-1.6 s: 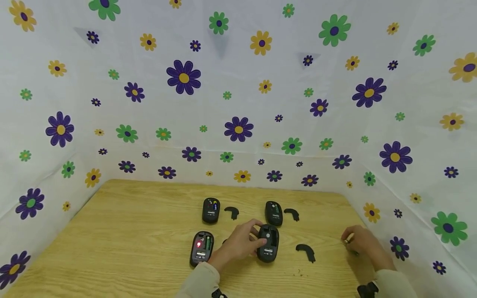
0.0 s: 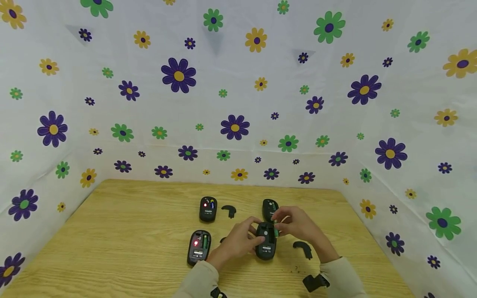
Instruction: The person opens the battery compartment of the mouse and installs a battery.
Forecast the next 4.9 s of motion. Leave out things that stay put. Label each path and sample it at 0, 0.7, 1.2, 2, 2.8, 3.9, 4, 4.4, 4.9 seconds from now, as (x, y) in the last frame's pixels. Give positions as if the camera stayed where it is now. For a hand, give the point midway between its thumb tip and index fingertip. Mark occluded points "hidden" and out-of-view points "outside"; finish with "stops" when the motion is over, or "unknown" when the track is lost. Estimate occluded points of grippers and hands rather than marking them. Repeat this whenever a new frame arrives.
green AA battery: (276, 229) (270, 233) (268, 234) (270, 234) (271, 235) (276, 241) (276, 242) (279, 245) hidden
black wireless mouse: (265, 241) (265, 240) (263, 239) (265, 239) (267, 239) (272, 245) (272, 246) (275, 251) hidden
left hand: (265, 229) (264, 228) (262, 227) (264, 226) (265, 227) (269, 232) (270, 234) (272, 237) unknown
right hand: (274, 221) (269, 221) (267, 224) (266, 221) (268, 222) (271, 228) (273, 229) (277, 235) unknown

